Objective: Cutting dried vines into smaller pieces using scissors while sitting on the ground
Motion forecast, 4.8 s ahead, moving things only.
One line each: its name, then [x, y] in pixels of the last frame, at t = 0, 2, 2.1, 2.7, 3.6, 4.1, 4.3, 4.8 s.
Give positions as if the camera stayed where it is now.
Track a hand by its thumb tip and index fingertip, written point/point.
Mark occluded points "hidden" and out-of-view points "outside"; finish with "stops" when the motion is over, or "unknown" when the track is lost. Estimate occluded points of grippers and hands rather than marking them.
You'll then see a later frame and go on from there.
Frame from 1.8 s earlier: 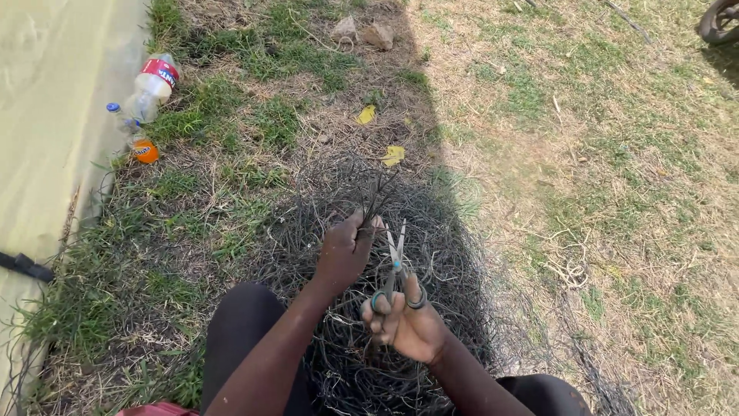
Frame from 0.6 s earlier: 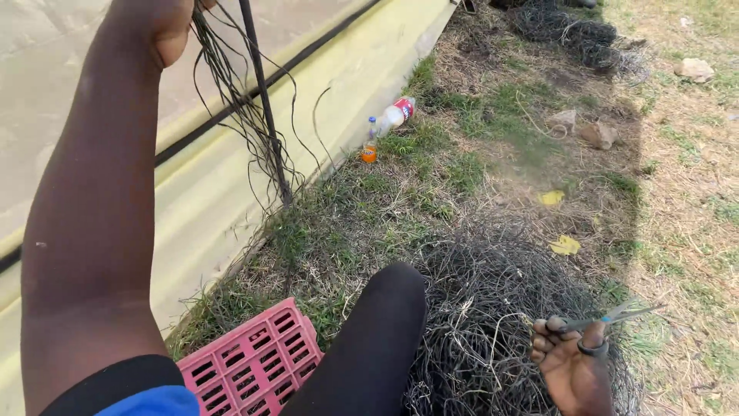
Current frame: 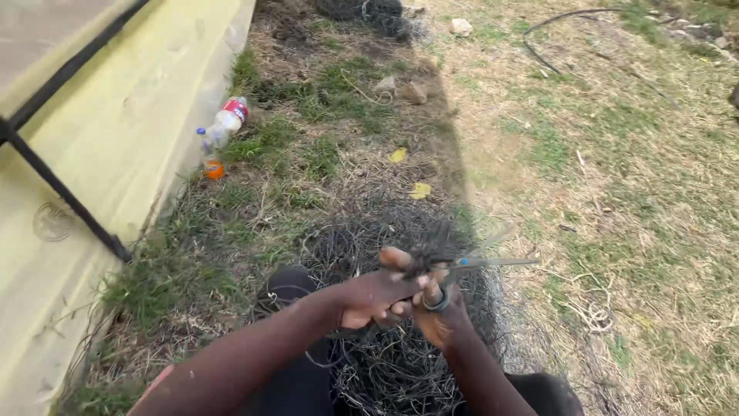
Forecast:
grey and teal scissors: [460, 265] hidden [576, 243] [512, 244] [473, 256] [479, 257] [482, 259] [477, 254]
bundle of dark dried vine strands: [421, 266] hidden [420, 345] [454, 263] [437, 266] [439, 269] [441, 270] [428, 256]
left hand: [421, 281]/[414, 298] outside [127, 318]/[128, 305] [445, 271]/[445, 273] [435, 274]/[435, 276] [429, 267]/[435, 290] [436, 275]/[435, 295] [427, 258]/[430, 277]

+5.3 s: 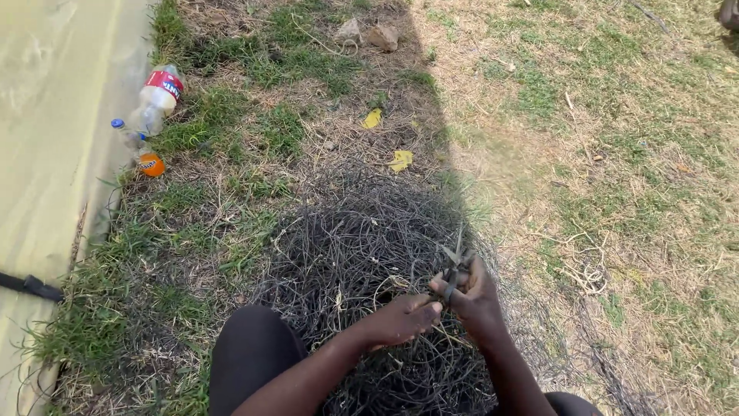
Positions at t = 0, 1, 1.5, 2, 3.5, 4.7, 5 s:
grey and teal scissors: [455, 268] [434, 263] [392, 303] [496, 247] [463, 278] [441, 290] [422, 293]
bundle of dark dried vine strands: [436, 297] [358, 247] [355, 245] [353, 246] [357, 250] [412, 277] [377, 250]
left hand: [439, 307]/[439, 320] [362, 242]/[375, 247] [359, 237]/[370, 244] [364, 242]/[376, 259] [348, 223]/[352, 222] [425, 286]/[434, 281] [388, 253]/[399, 255]
right hand: [435, 283]/[451, 255] [424, 289]/[443, 273] [381, 326]/[389, 315] [491, 262]/[508, 258] [447, 293]/[452, 274] [420, 314]/[442, 278] [410, 321]/[426, 290]

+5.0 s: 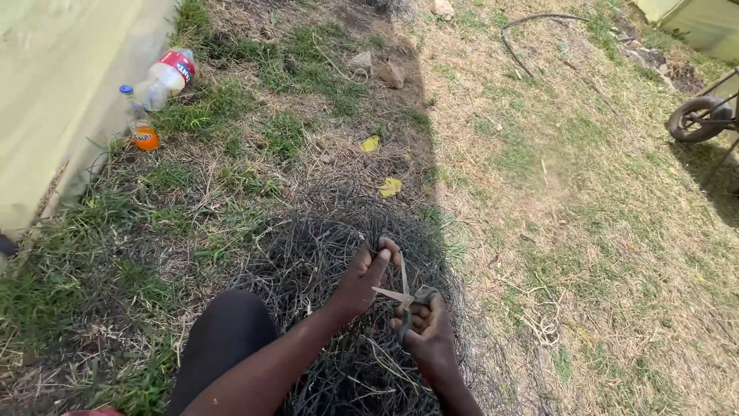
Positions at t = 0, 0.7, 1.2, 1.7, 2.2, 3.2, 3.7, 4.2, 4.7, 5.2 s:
grey and teal scissors: [408, 300] [437, 298] [471, 287] [452, 290] [440, 298] [451, 294] [436, 300] [416, 309] [442, 298] [620, 310]
bundle of dark dried vine strands: [375, 250] [355, 239] [408, 295] [416, 300] [366, 255] [395, 268] [404, 281] [381, 266] [335, 227] [253, 197]
left hand: [385, 254]/[395, 258] [366, 243]/[373, 238] [411, 300]/[423, 304] [422, 310]/[419, 321] [369, 242]/[378, 265] [402, 269]/[405, 285] [415, 282]/[409, 298] [389, 261]/[401, 271] [342, 221]/[352, 229] [254, 184]/[260, 184]
right hand: [392, 325]/[411, 299] [415, 313]/[425, 291] [448, 294]/[460, 280] [430, 298]/[446, 284] [411, 310]/[413, 303] [429, 298]/[423, 303] [414, 301]/[414, 304] [398, 310]/[402, 309] [422, 310]/[424, 297] [596, 299]/[590, 300]

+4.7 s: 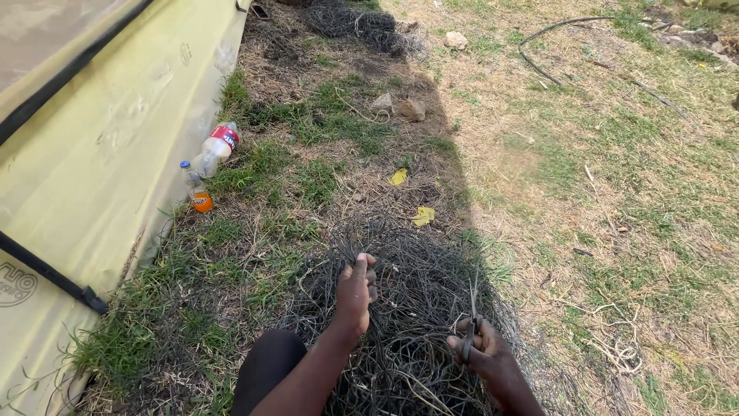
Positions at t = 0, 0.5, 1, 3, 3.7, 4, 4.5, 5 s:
grey and teal scissors: [472, 326] [675, 321] [499, 303] [615, 291] [628, 311] [590, 309] [493, 299] [391, 367]
bundle of dark dried vine strands: [356, 266] [278, 247] [397, 276] outside [298, 231] [272, 233] [407, 313] [365, 281]
left hand: [361, 259]/[373, 265] [277, 235]/[283, 234] [400, 275]/[413, 271] [65, 163]/[92, 175] [308, 229]/[318, 238] [279, 229]/[272, 238] [417, 311]/[421, 332] [372, 281]/[377, 280]
right hand: [452, 340]/[455, 326] [645, 311]/[640, 312] [484, 312]/[502, 301] [576, 284]/[591, 278] [598, 309]/[600, 305] [556, 296]/[567, 302] [464, 299]/[481, 301] [392, 396]/outside

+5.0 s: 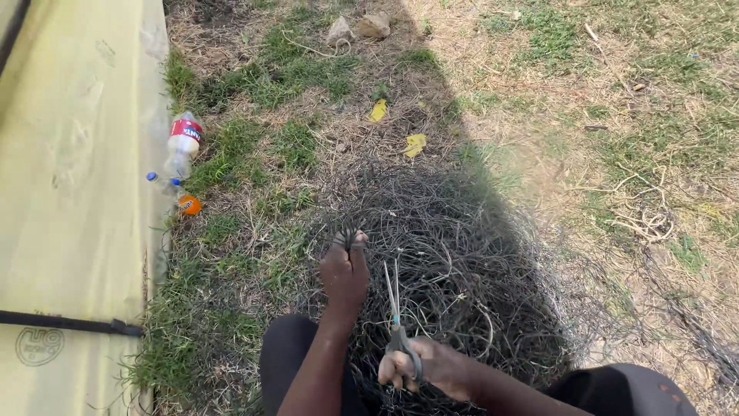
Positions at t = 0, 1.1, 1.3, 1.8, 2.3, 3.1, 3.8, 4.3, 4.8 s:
grey and teal scissors: [396, 322] [409, 285] [422, 278] [429, 276] [510, 259] [499, 246] [449, 253] [611, 190] [497, 220]
bundle of dark dried vine strands: [349, 244] [388, 257] [398, 259] [400, 262] [389, 259] [329, 245] [388, 243] [62, 305] hidden
left hand: [356, 242]/[361, 239] [393, 248]/[406, 275] [407, 254]/[413, 283] [411, 255]/[412, 282] [399, 252]/[399, 280] [342, 237]/[359, 241] [385, 245]/[401, 252] outside unknown
right hand: [400, 353]/[390, 373] [408, 319]/[404, 347] [425, 301]/[406, 328] [448, 290]/[418, 333] [455, 276]/[465, 250] [465, 255]/[488, 234] [432, 271]/[435, 256] [567, 208]/[573, 185] [468, 229]/[482, 207]

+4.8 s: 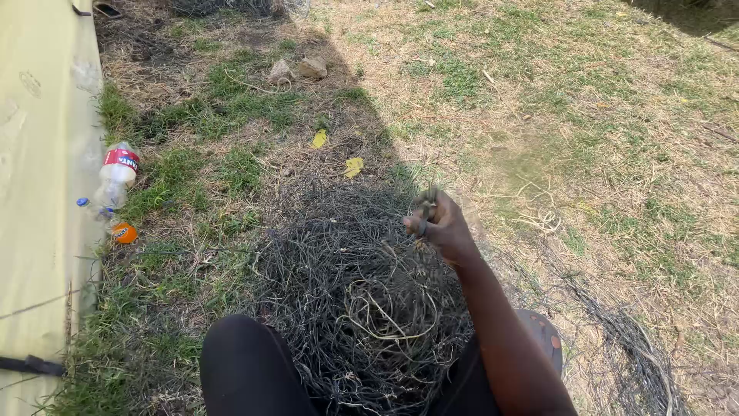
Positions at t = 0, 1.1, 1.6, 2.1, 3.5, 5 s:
grey and teal scissors: [428, 208] [514, 171] [469, 186] [475, 177] [390, 257] [403, 212]
bundle of dark dried vine strands: hidden hidden outside outside [377, 255] [349, 253]
right hand: [405, 217]/[417, 199] [492, 181]/[510, 182] [443, 202]/[463, 197] [446, 189]/[461, 183] [384, 284]/[385, 283] [403, 234]/[413, 219]

